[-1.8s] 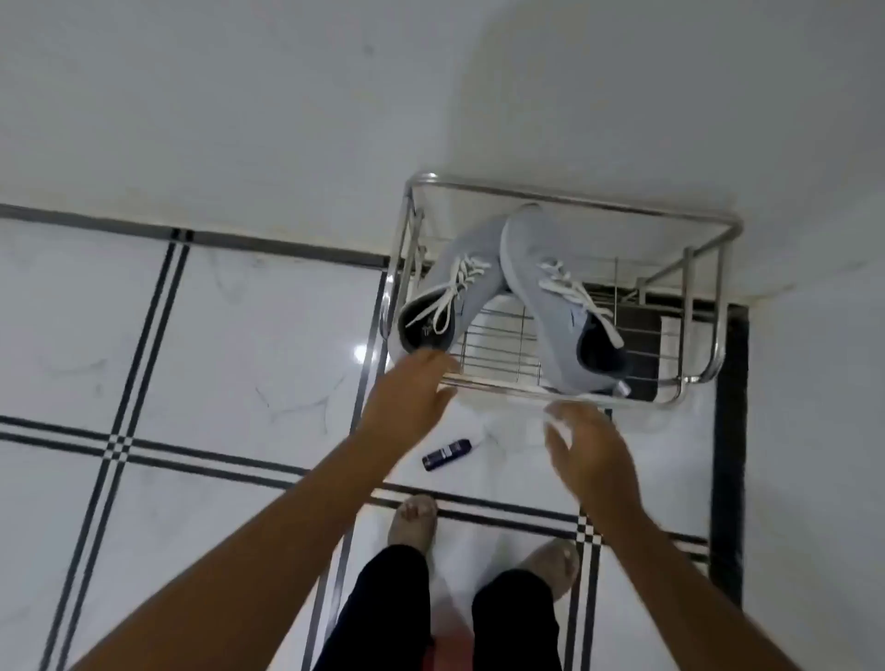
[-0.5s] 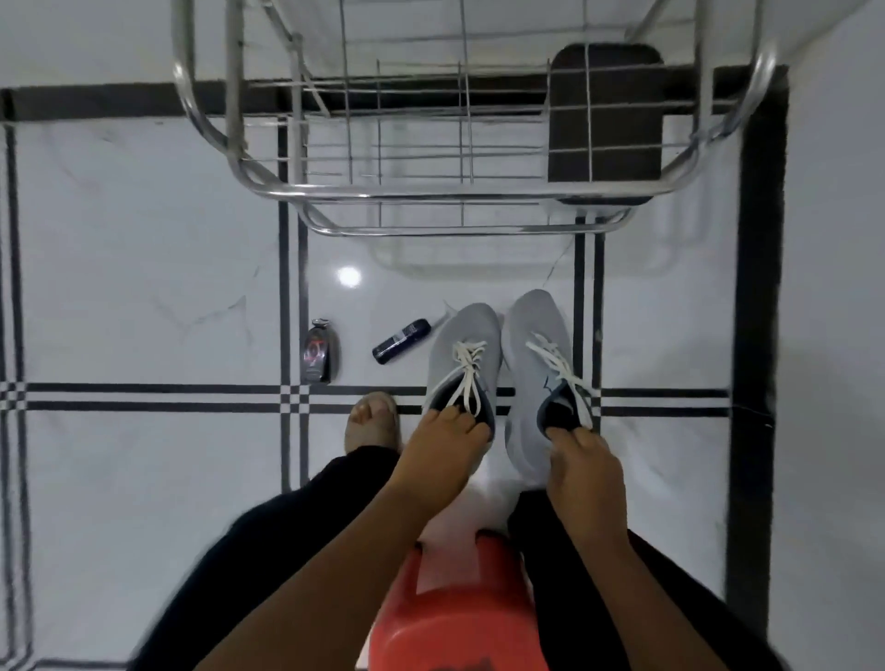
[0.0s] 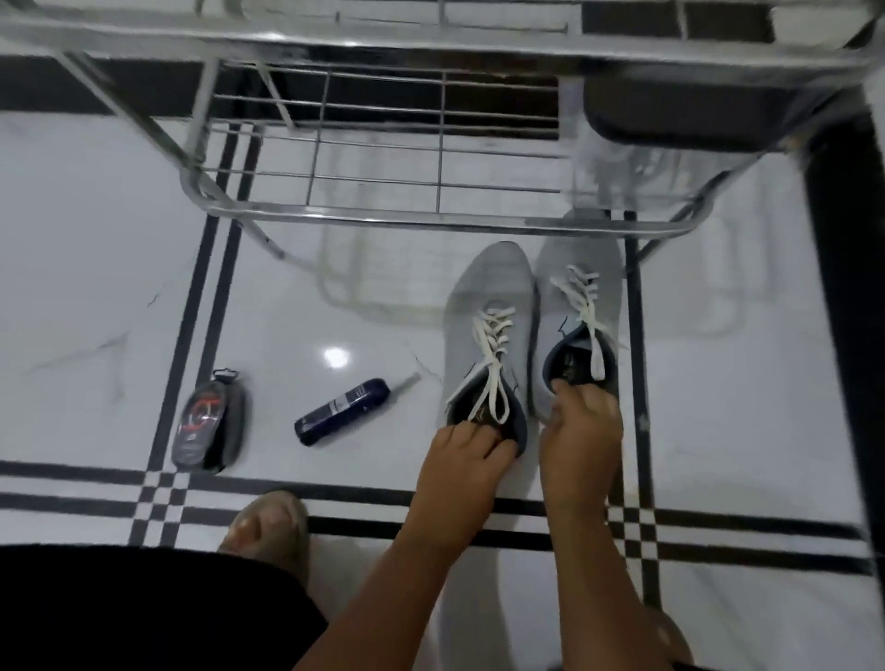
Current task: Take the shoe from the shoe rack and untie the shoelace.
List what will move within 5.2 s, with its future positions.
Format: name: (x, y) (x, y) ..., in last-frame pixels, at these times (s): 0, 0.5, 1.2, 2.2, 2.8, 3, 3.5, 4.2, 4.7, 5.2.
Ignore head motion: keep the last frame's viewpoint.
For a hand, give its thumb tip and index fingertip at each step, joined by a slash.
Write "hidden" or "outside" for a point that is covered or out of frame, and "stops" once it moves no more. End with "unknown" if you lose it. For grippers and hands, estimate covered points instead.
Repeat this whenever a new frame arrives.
grey sneaker: (489, 349) (447, 482) (424, 596) (424, 596) (424, 596) (424, 596) (423, 587) (400, 592) (397, 597) (407, 601)
grey sneaker: (578, 311) (558, 503) (555, 644) stops
white shoelace: (491, 356) (450, 486) (426, 526) (445, 532) (438, 534) (439, 525) (433, 520) (403, 530) (403, 548) (398, 545)
left hand: (488, 468)/(511, 454) (442, 638)/(456, 623) (378, 562)/(391, 548) (432, 569)/(432, 566) (321, 506)/(321, 521) (335, 528)/(293, 494) (382, 560)/(385, 564) (372, 572)/(368, 547) (360, 508)/(374, 566) (310, 522)/(322, 538)
right hand: (566, 420)/(559, 386) (552, 560)/(527, 524) (426, 531)/(415, 546) (462, 573)/(446, 559) (500, 533)/(491, 544) (538, 501)/(541, 501) (474, 586)/(467, 575) (440, 572)/(432, 581) (450, 577)/(442, 582) (459, 576)/(454, 590)

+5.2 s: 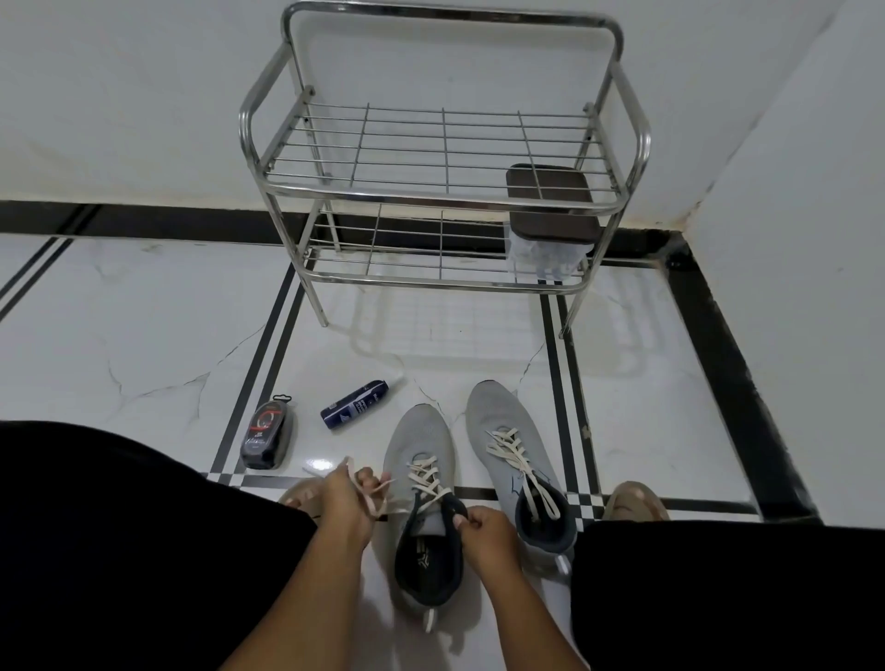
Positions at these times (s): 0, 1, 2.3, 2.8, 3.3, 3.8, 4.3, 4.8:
grey sneaker: (423, 509) (425, 514) (427, 525) (425, 520) (432, 523) (427, 525) (429, 522) (427, 533)
left hand: (354, 469)/(366, 469) (397, 516)/(399, 518) (418, 512)/(426, 517) (372, 486)/(384, 491) (435, 498)/(434, 488) (374, 461)/(381, 480) (425, 513)/(412, 519) (399, 514)/(400, 520)
right hand: (457, 518)/(454, 529) (414, 508)/(422, 509) (461, 532)/(455, 540) (458, 535)/(451, 536) (451, 532)/(446, 539) (458, 531)/(452, 539) (450, 494)/(436, 493) (435, 497)/(440, 507)

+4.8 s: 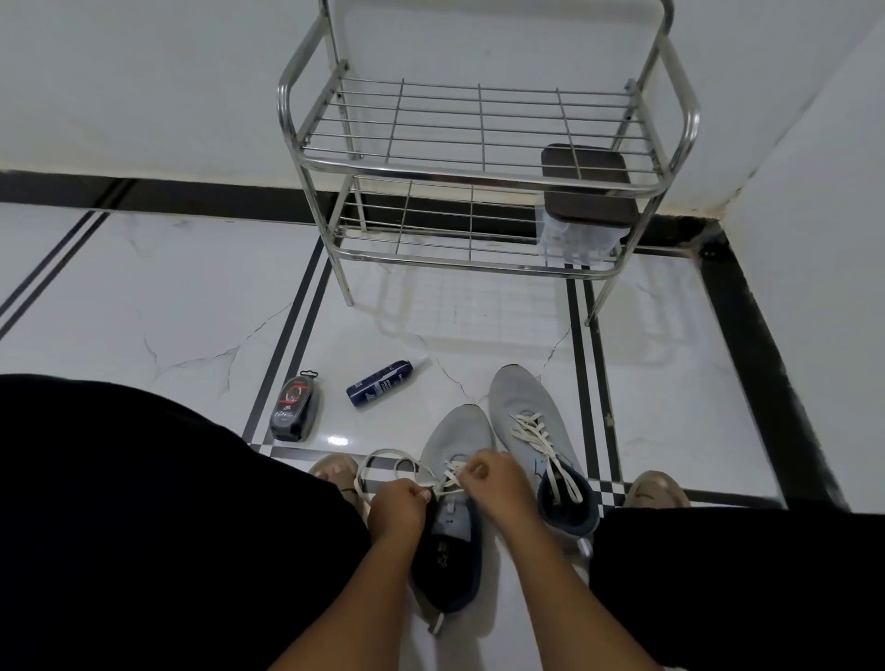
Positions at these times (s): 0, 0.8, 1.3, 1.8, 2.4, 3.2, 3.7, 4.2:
left hand: (423, 490)/(423, 496) (424, 491)/(423, 499) (438, 503)/(437, 492) (458, 499)/(461, 481) (416, 455)/(424, 459) (391, 471)/(400, 466) (416, 465)/(425, 470) (436, 494)/(437, 501)
right hand: (459, 475)/(464, 485) (480, 455)/(475, 465) (461, 505)/(494, 503) (470, 518)/(489, 514) (468, 518)/(487, 517) (472, 515)/(489, 517) (475, 517)/(492, 519) (482, 532)/(488, 527)

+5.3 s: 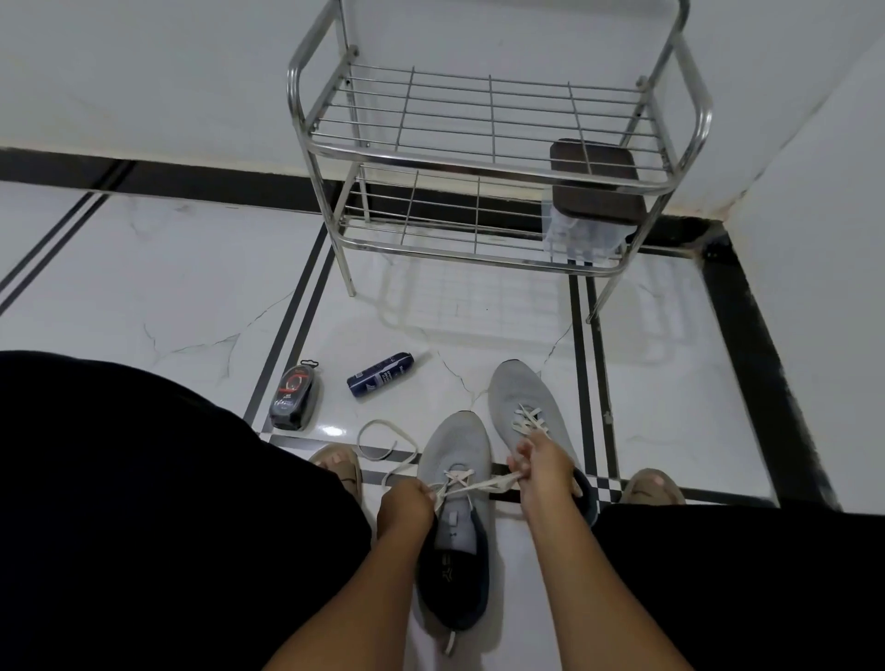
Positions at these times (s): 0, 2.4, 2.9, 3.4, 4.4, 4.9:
grey sneaker: (454, 520) (451, 529) (453, 532) (455, 531) (451, 542) (451, 544)
white shoelace: (462, 481) (423, 479) (440, 480) (409, 441) (405, 462) (418, 473)
left hand: (426, 493)/(429, 498) (387, 468)/(399, 465) (441, 484)/(442, 488) (434, 461)/(383, 457) (431, 504)/(430, 509) (430, 506)/(428, 510)
right hand: (532, 440)/(522, 438) (485, 510)/(491, 524) (482, 511)/(482, 522) (487, 515)/(488, 518) (448, 502)/(445, 497) (455, 495)/(452, 500)

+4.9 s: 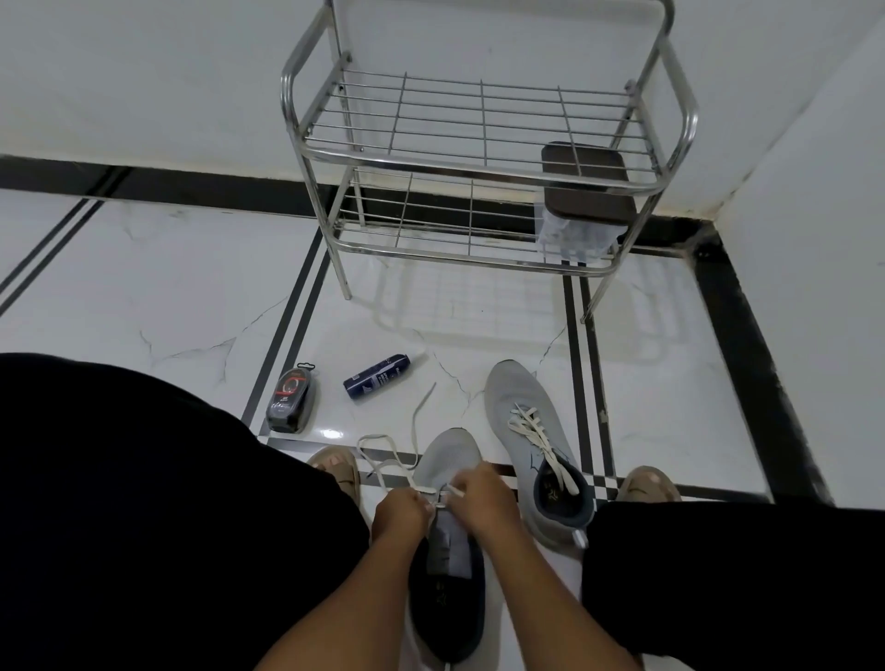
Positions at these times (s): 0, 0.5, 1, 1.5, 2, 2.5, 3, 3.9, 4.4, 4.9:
white shoelace: (415, 473) (421, 483) (441, 491) (456, 486) (434, 481) (461, 485) (423, 492) (453, 485) (425, 434) (397, 460)
left hand: (427, 506)/(425, 510) (426, 507)/(424, 509) (427, 501)/(419, 492) (442, 501)/(448, 501) (419, 473)/(429, 485) (430, 491)/(434, 491) (375, 439)/(384, 452) (439, 479)/(442, 483) (429, 457)/(402, 441) (440, 498)/(440, 492)
right hand: (451, 494)/(449, 500) (461, 495)/(461, 508) (511, 459)/(513, 453) (489, 543)/(480, 547) (485, 538)/(476, 537) (484, 538)/(470, 540) (491, 531)/(475, 530) (496, 535)/(490, 542) (481, 528)/(478, 524) (456, 491)/(448, 493)

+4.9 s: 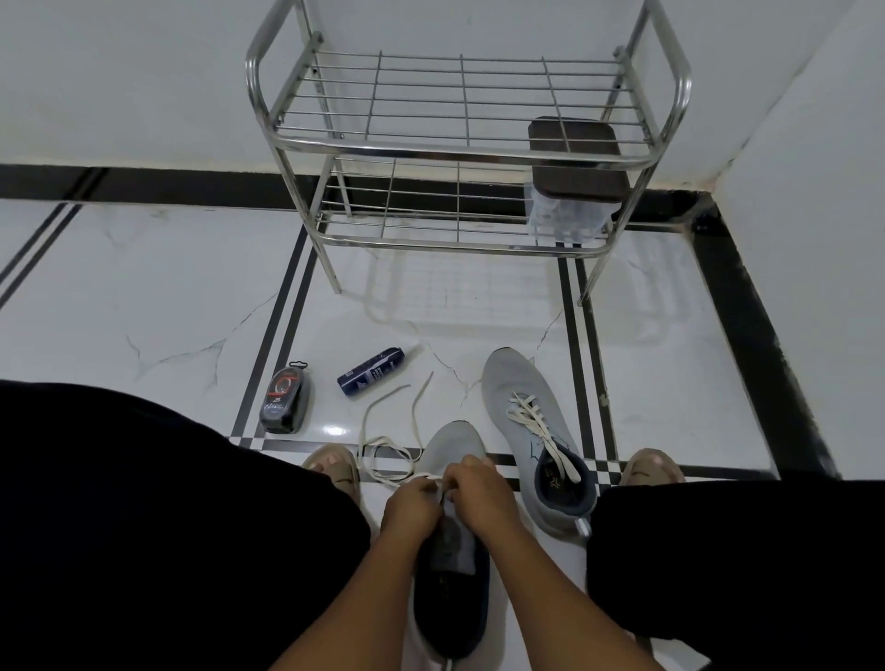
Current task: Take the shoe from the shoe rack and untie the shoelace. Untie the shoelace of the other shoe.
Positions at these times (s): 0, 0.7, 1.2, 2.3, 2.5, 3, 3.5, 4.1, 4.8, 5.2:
grey sneaker: (451, 540) (446, 547) (447, 553) (445, 556) (446, 554) (446, 541) (448, 526) (448, 526) (445, 521) (435, 493)
grey sneaker: (538, 439) (538, 439) (538, 439) (538, 439) (538, 439) (538, 439) (538, 439) (538, 439) (538, 439) (520, 466)
white shoelace: (394, 457) (422, 464) (446, 445) (456, 453) (452, 443) (509, 494) (552, 386) (556, 469) (623, 440) (652, 458)
left hand: (440, 493)/(440, 486) (429, 505)/(436, 497) (431, 511)/(435, 512) (429, 508)/(428, 510) (424, 509)/(425, 510) (456, 480)/(452, 442) (533, 328)/(558, 338) (522, 478)/(527, 496) (429, 513)/(413, 499) (413, 463)/(407, 471)
right hand: (456, 485)/(447, 486) (485, 461)/(471, 464) (462, 488)/(457, 488) (463, 501)/(463, 493) (462, 495)/(461, 498) (481, 491)/(478, 498) (556, 387)/(554, 374) (588, 393)/(574, 409) (649, 423)/(659, 405) (555, 493)/(534, 460)

